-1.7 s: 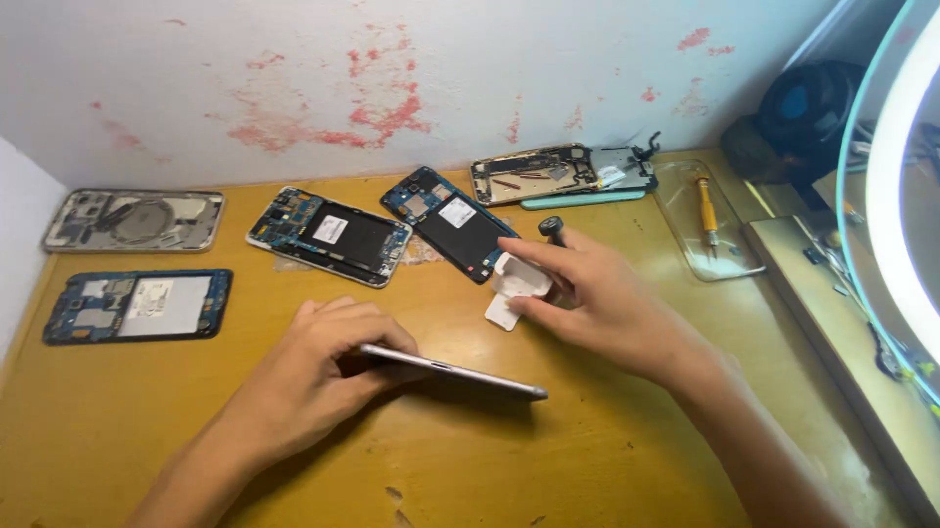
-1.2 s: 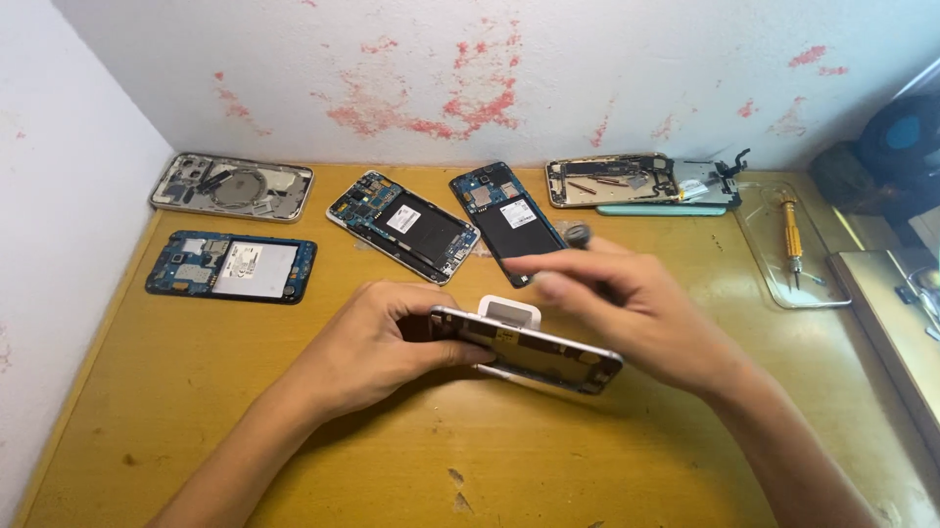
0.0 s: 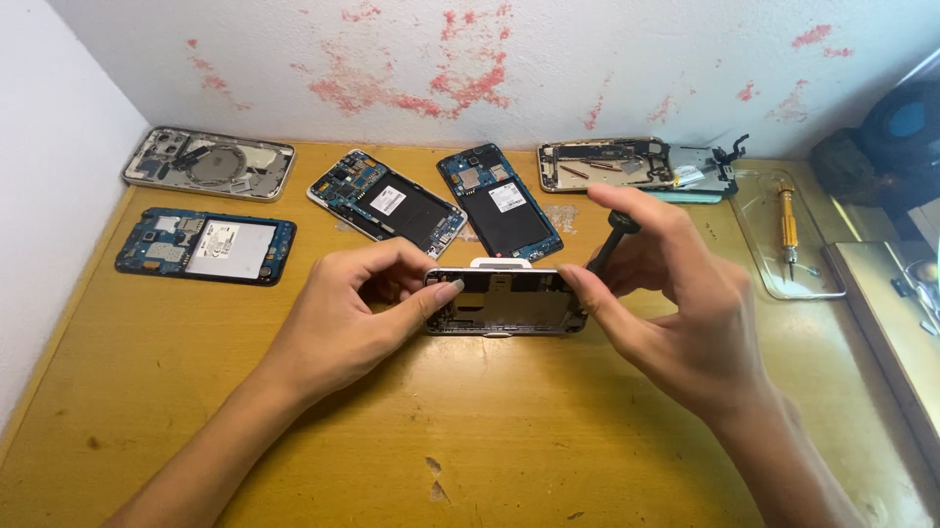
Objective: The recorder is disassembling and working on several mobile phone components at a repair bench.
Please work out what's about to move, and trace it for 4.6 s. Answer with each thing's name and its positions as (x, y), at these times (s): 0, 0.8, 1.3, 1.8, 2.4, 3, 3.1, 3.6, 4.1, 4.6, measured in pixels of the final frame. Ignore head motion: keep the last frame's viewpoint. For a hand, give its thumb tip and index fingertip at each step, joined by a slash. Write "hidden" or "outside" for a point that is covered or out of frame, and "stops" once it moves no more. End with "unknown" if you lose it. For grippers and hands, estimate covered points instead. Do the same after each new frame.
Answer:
black precision screwdriver: (604, 252) (597, 261) (596, 261) (599, 255) (597, 266) (598, 264) (598, 264) (575, 266) (594, 274) (583, 278)
left hand: (450, 295)/(442, 295) (448, 296)/(438, 294) (449, 296)/(436, 296) (448, 297)/(432, 302) (448, 298)/(432, 302) (448, 298)/(432, 300) (448, 298)/(435, 301) (482, 331)/(460, 269) (485, 333)/(457, 319) (479, 327)/(458, 313)
right hand: (573, 273)/(606, 184) (562, 276)/(584, 198) (565, 272)/(588, 195) (585, 250)/(596, 187) (584, 247)/(603, 182) (600, 244)/(607, 178) (606, 242)/(613, 174) (607, 240)/(626, 180) (612, 240)/(631, 182) (587, 252)/(603, 193)

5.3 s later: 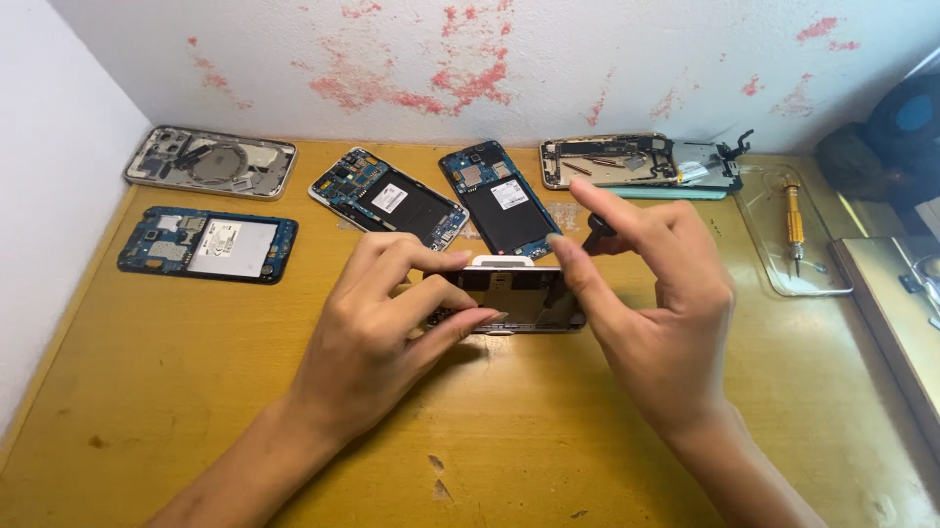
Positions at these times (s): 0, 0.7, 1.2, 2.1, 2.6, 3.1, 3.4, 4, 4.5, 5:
black precision screwdriver: (576, 264) (581, 263) (558, 267) (567, 271) (569, 272) (552, 260) (540, 247) (536, 277) (559, 266) (559, 260)
left hand: (479, 324)/(460, 301) (483, 333)/(460, 314) (494, 345)/(466, 320) (482, 332)/(460, 315) (482, 332)/(457, 316) (478, 327)/(459, 310) (478, 330)/(460, 309) (479, 323)/(459, 305) (481, 331)/(458, 311) (489, 343)/(460, 320)
right hand: (566, 249)/(583, 179) (594, 234)/(617, 166) (578, 243)/(601, 176) (577, 245)/(593, 183) (580, 245)/(596, 183) (537, 241)/(555, 173) (532, 239)/(536, 169) (526, 238)/(538, 172) (562, 237)/(581, 165) (586, 220)/(609, 162)

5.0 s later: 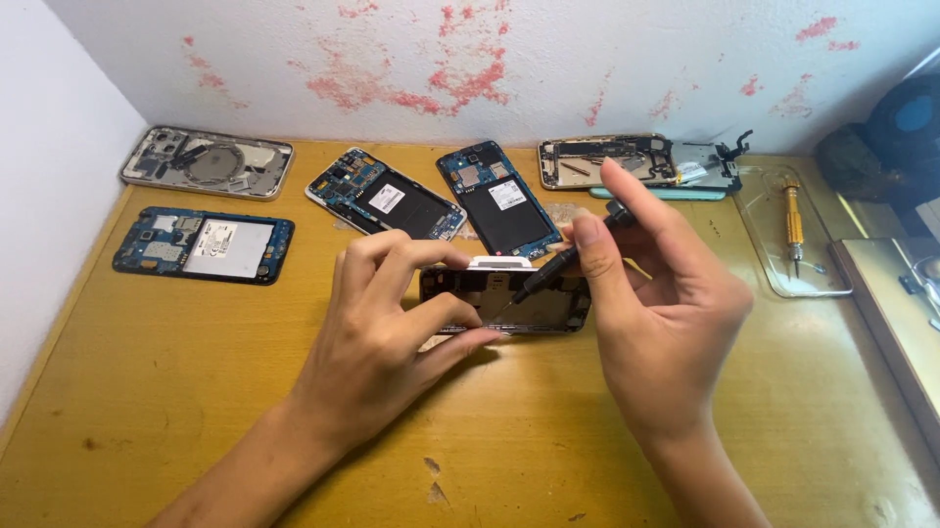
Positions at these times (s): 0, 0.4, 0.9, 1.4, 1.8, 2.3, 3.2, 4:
black precision screwdriver: (560, 263) (564, 262) (547, 275) (520, 247) (523, 277) (554, 262) (540, 272) (535, 280)
left hand: (489, 346)/(461, 323) (482, 335)/(464, 318) (483, 331)/(458, 315) (480, 332)/(456, 312) (482, 328)/(472, 305) (490, 345)/(468, 327) (490, 351)/(461, 332) (482, 343)/(466, 324)
right hand: (586, 223)/(609, 166) (587, 226)/(610, 170) (557, 241)/(577, 180) (513, 242)/(508, 175) (526, 245)/(538, 175) (563, 229)/(590, 163) (547, 241)/(571, 175) (540, 251)/(558, 187)

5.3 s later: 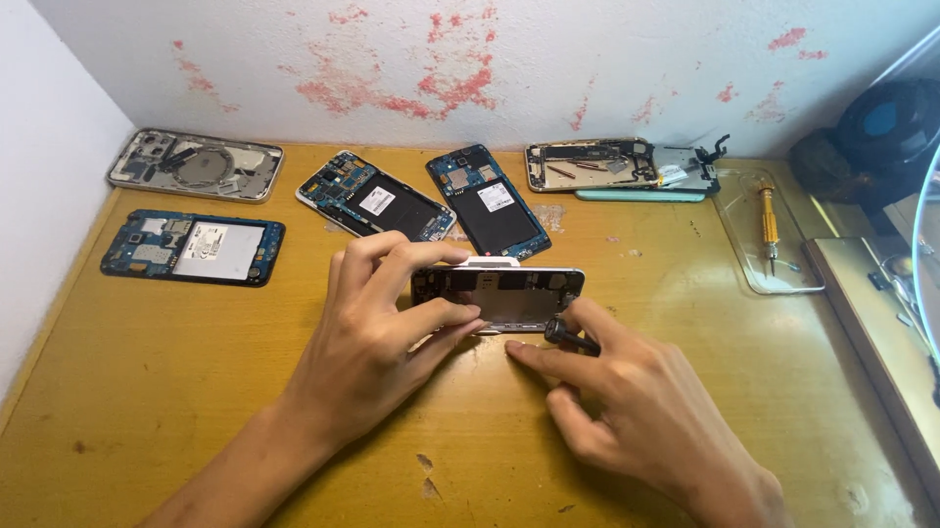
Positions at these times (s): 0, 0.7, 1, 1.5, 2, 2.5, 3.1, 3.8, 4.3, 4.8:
black precision screwdriver: (573, 339) (700, 338) (759, 265) (757, 260) (831, 257) (879, 258) (881, 276) (658, 291) (502, 252) (491, 270)
left hand: (474, 332)/(463, 316) (470, 334)/(462, 316) (476, 337)/(466, 322) (583, 415)/(580, 390) (710, 269)/(702, 273) (736, 257)/(714, 257) (748, 254)/(723, 257) (455, 334)/(437, 329) (412, 306)/(409, 262) (412, 306)/(411, 262)
right hand: (557, 395)/(517, 342) (665, 373)/(636, 308) (735, 294)/(715, 248) (729, 288)/(712, 238) (783, 272)/(782, 220) (814, 267)/(829, 208) (873, 258)/(904, 194) (642, 281)/(734, 204) (499, 249)/(509, 176) (493, 245)/(496, 178)

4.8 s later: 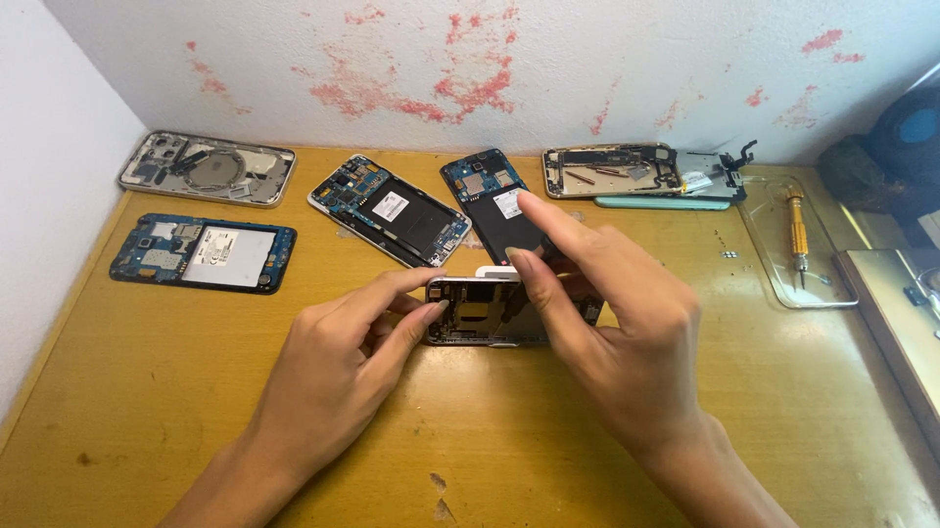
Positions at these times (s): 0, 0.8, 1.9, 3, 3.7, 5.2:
black precision screwdriver: (520, 286) (507, 280) (511, 269) (497, 280) stops
left hand: (431, 319)/(431, 272) (428, 318)/(425, 258) (451, 352)/(439, 320) (436, 325)/(428, 310) (436, 327)/(426, 309) (438, 332)/(437, 314)
right hand: (521, 259)/(529, 188) (508, 251)/(511, 188) (530, 240)/(555, 170) (508, 255)/(530, 190) (507, 254)/(527, 187) (497, 252)/(515, 179)

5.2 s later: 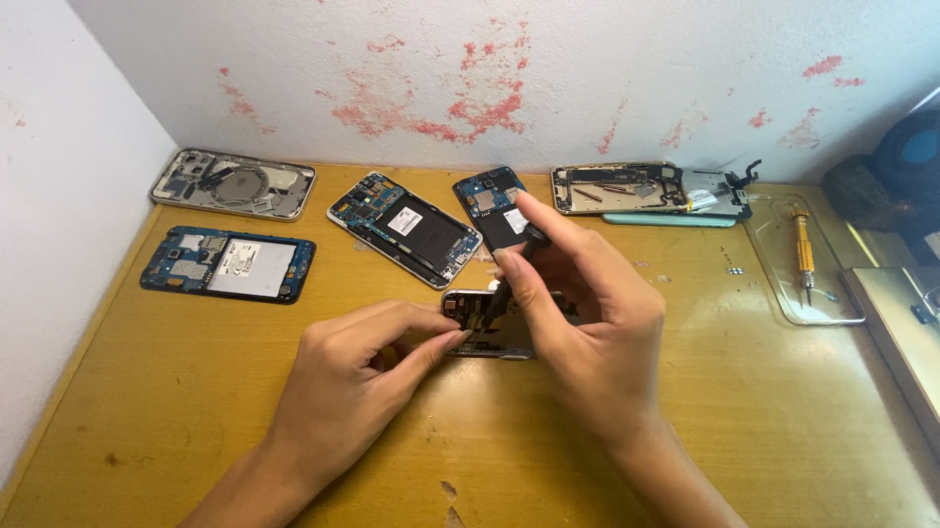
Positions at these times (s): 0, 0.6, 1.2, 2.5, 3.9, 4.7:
opened silver phone housing: (526, 326) (528, 324) (549, 333) (549, 333) (423, 252) (451, 294)
small white phone stand: (496, 286) (496, 286) (496, 286) (496, 286) (496, 286) (732, 333)
black precision screwdriver: (507, 287) (523, 282) (916, 234) (859, 292) (658, 284) (851, 339)
left hand: (451, 342)/(450, 325) (457, 352)/(451, 335) (676, 477)/(643, 451) (627, 384)/(620, 363) (344, 255)/(357, 246) (369, 276)/(380, 260)
right hand: (508, 266)/(525, 198) (548, 250)/(571, 187) outside (886, 210)/(863, 185) (607, 308)/(594, 255) (766, 371)/(775, 346)

